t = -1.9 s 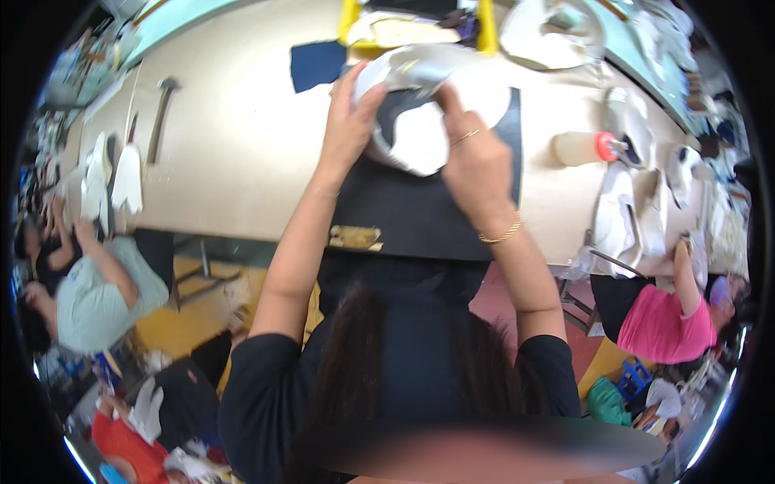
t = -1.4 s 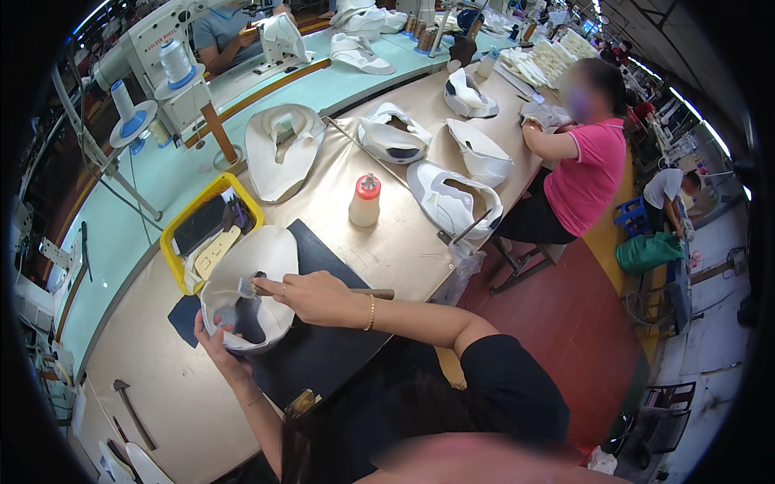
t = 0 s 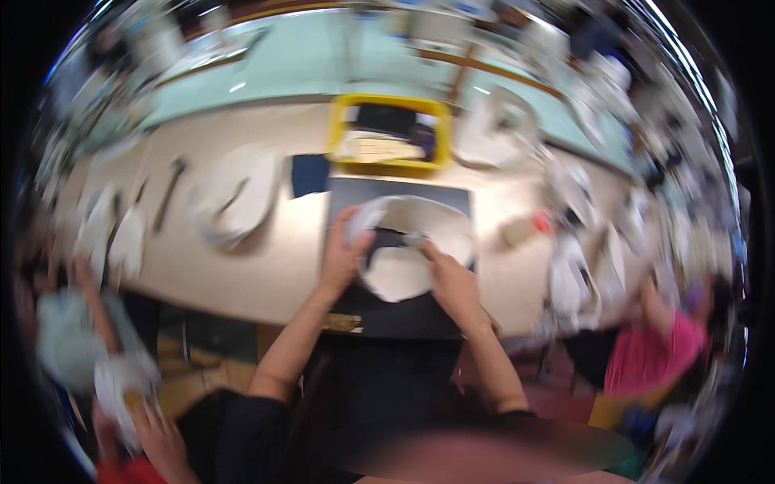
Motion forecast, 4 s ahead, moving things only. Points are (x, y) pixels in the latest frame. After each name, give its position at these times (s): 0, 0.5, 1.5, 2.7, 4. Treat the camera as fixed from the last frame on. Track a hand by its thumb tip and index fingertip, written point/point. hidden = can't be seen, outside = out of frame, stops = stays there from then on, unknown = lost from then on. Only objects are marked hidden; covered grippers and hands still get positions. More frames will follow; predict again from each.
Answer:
white shoe upper with navy heel patch: (407, 247) (408, 237) (403, 228) (386, 236) (387, 227)
hammer with wooden handle: (426, 247) (437, 251) (405, 220) (404, 215) (493, 211)
left hand: (368, 233)/(356, 209) (377, 236)/(362, 204) (367, 177)/(369, 178) (381, 168)/(375, 179) (342, 178)/(351, 159)
right hand: (434, 265)/(426, 240) (436, 259)/(434, 233) (423, 231)/(402, 207) (417, 227)/(397, 204) (490, 228)/(499, 198)

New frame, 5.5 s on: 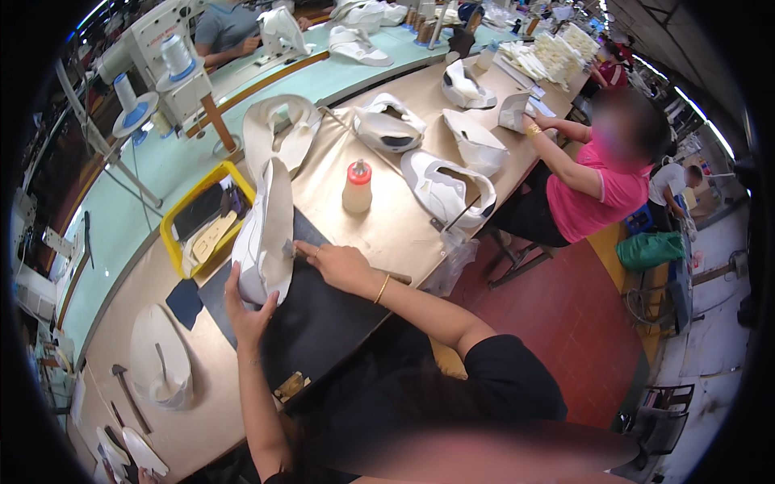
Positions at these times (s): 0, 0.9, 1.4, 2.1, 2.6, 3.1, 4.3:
white shoe upper with navy heel patch: (265, 236) (257, 252) (255, 269) (261, 265) (268, 276) (275, 291) (244, 282)
hammer with wooden handle: (303, 253) (278, 276) (282, 258) (293, 297) (304, 269) (307, 308) (278, 273)
left hand: (273, 292)/(233, 261) (282, 311)/(225, 286) (295, 334)/(227, 316) (299, 328)/(232, 310) (303, 330)/(237, 315) (311, 343)/(239, 317) (231, 301)/(222, 271)
right hand: (311, 259)/(299, 240) (296, 277)/(268, 264) (292, 278)/(269, 260) (312, 294)/(286, 279) (305, 295)/(283, 274) (314, 315)/(297, 305) (303, 291)/(279, 269)

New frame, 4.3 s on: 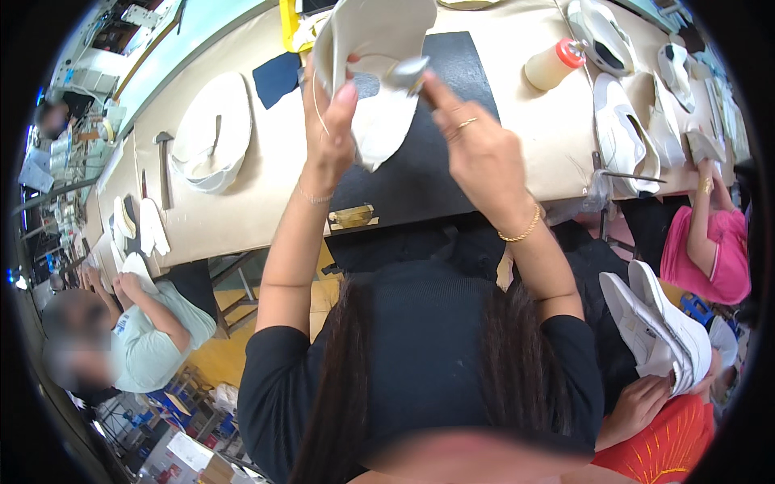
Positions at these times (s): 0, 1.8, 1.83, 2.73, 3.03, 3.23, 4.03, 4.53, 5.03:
white shoe upper with navy heel patch: (375, 75) (353, 93) (352, 93) (353, 80) (345, 105) (337, 114) (326, 129) (331, 131) (329, 103)
hammer with wooden handle: (424, 87) (389, 108) (386, 101) (388, 96) (382, 106) (375, 111) (375, 99) (372, 121) (378, 123)
left hand: (346, 88)/(350, 52) (341, 137)/(316, 76) (340, 135)/(317, 75) (343, 118)/(322, 56) (346, 157)/(304, 93) (348, 166)/(310, 103) (349, 186)/(286, 130) (349, 185)/(286, 128) (318, 137)/(306, 88)
right hand: (440, 124)/(429, 84) (420, 125)/(384, 96) (419, 119)/(386, 87) (412, 111)/(383, 81) (400, 124)/(375, 93) (400, 124)/(373, 91) (393, 134)/(364, 100) (392, 140)/(359, 112) (395, 123)/(370, 97)

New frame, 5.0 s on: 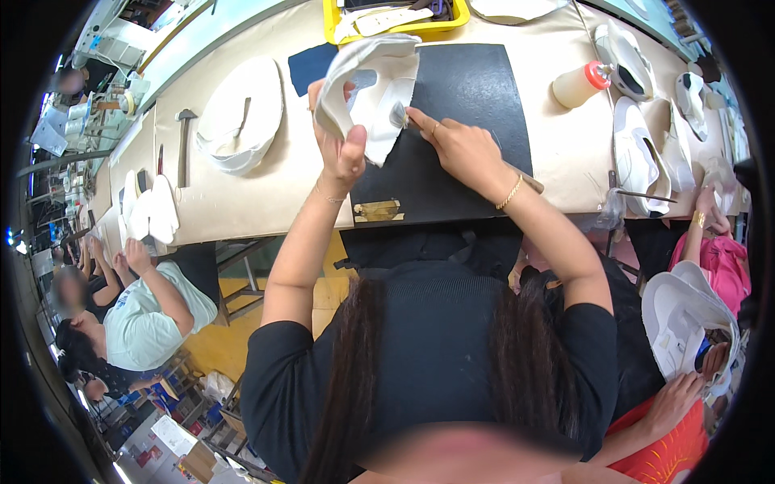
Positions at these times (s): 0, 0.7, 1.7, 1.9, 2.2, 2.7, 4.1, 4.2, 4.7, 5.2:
white shoe upper with navy heel patch: (373, 94) (368, 59) (381, 96) (379, 117) (381, 127) (371, 104) (380, 150) (379, 149) (381, 152) (385, 148)
hammer with wooden handle: (414, 121) (399, 95) (449, 63) (437, 96) (428, 102) (411, 54) (405, 132) (392, 119) (411, 133) (447, 142)
left hand: (360, 125)/(350, 78) (338, 73)/(348, 46) (386, 154)/(350, 97) (381, 177)/(346, 132) (387, 185)/(352, 152) (380, 155)/(349, 93) (400, 225)/(371, 186) (401, 226)/(368, 188) (400, 225)/(374, 194) (394, 225)/(390, 194)
right hand: (430, 124)/(409, 95) (421, 104)/(392, 79) (457, 84)/(449, 41) (448, 107)/(432, 72) (445, 110)/(425, 75) (433, 85)/(407, 55) (420, 137)/(395, 107) (414, 138)/(389, 109) (431, 142)/(404, 116) (459, 151)/(443, 119)

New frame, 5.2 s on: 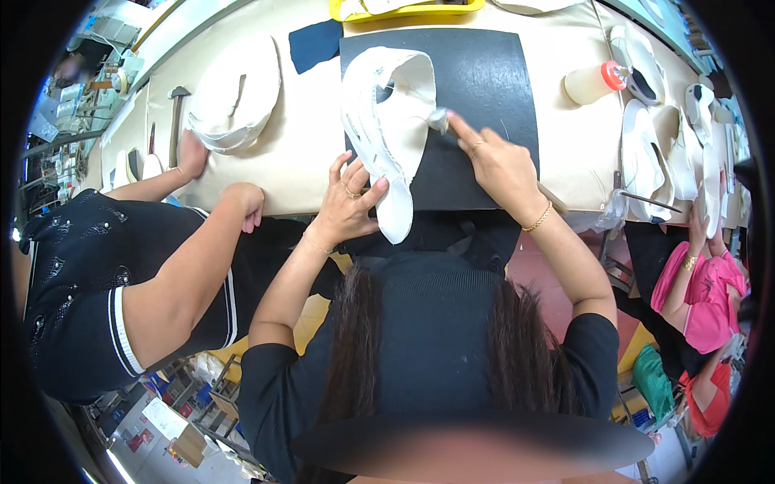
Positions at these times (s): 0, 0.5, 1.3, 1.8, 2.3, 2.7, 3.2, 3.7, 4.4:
white shoe upper with navy heel patch: (387, 131) (409, 122) (382, 75) (370, 59) (382, 75) (400, 77) (391, 77) (361, 112) (361, 133)
hammer with wooden handle: (454, 128) (459, 86) (438, 62) (414, 71) (431, 93) (415, 111) (414, 95) (400, 116) (538, 138)
left hand: (392, 211)/(391, 179) (400, 210)/(401, 154) (337, 127)/(364, 47) (308, 80)/(351, 43) (343, 53)/(377, 55) (376, 52)/(398, 57) (343, 53)/(380, 56) (306, 146)/(344, 75) (304, 216)/(329, 99)
right hand: (466, 139)/(452, 104) (461, 110)/(445, 78) (446, 90)/(425, 57) (443, 90)/(418, 61) (449, 116)/(435, 81) (440, 126)/(417, 98) (437, 119)/(414, 83) (424, 135)/(403, 101) (451, 114)/(457, 92)

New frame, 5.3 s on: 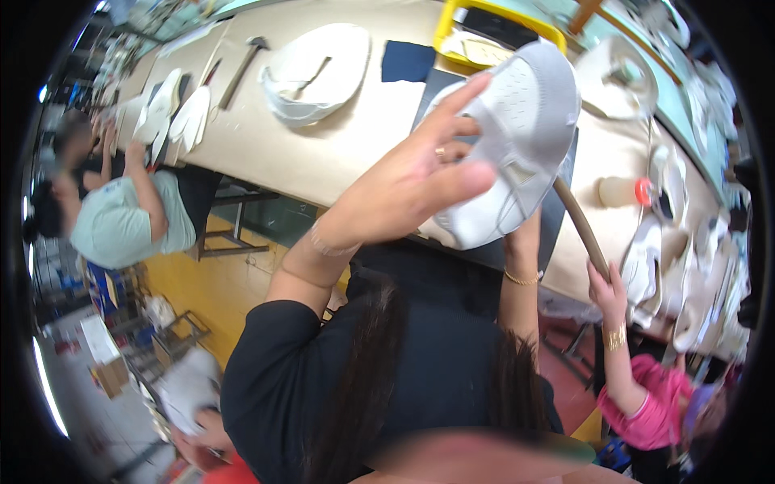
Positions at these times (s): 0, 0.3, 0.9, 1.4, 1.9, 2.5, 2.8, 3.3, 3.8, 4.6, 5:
white shoe upper with navy heel patch: (509, 145) (456, 133) (465, 139) (462, 144) (457, 146) (448, 148) (460, 104) (474, 149) (464, 158) (357, 124) (357, 124)
white shoe upper: (315, 75) (315, 75) (315, 75) (315, 75) (315, 75) (315, 75) (315, 75) (315, 75) (302, 77) (490, 70) (542, 154)
left hand: (490, 176)/(472, 91) (465, 197)/(466, 151) (471, 218)/(468, 188) (480, 228)/(476, 209) (480, 228)/(477, 210) (464, 218)/(471, 185) (471, 209)/(475, 177) (336, 120)/(326, 95) (280, 91)/(272, 78) (443, 88)/(477, 79) (490, 188)/(490, 150)
right hand: (497, 172)/(516, 145) (532, 193)/(551, 170) (520, 189)/(525, 172) (520, 188)/(519, 172) (518, 187)/(516, 173) (530, 191)/(529, 174) (533, 193)/(533, 176) (498, 210)/(528, 179) (455, 228)/(468, 211) (513, 164)/(570, 126) (576, 200)/(570, 176)

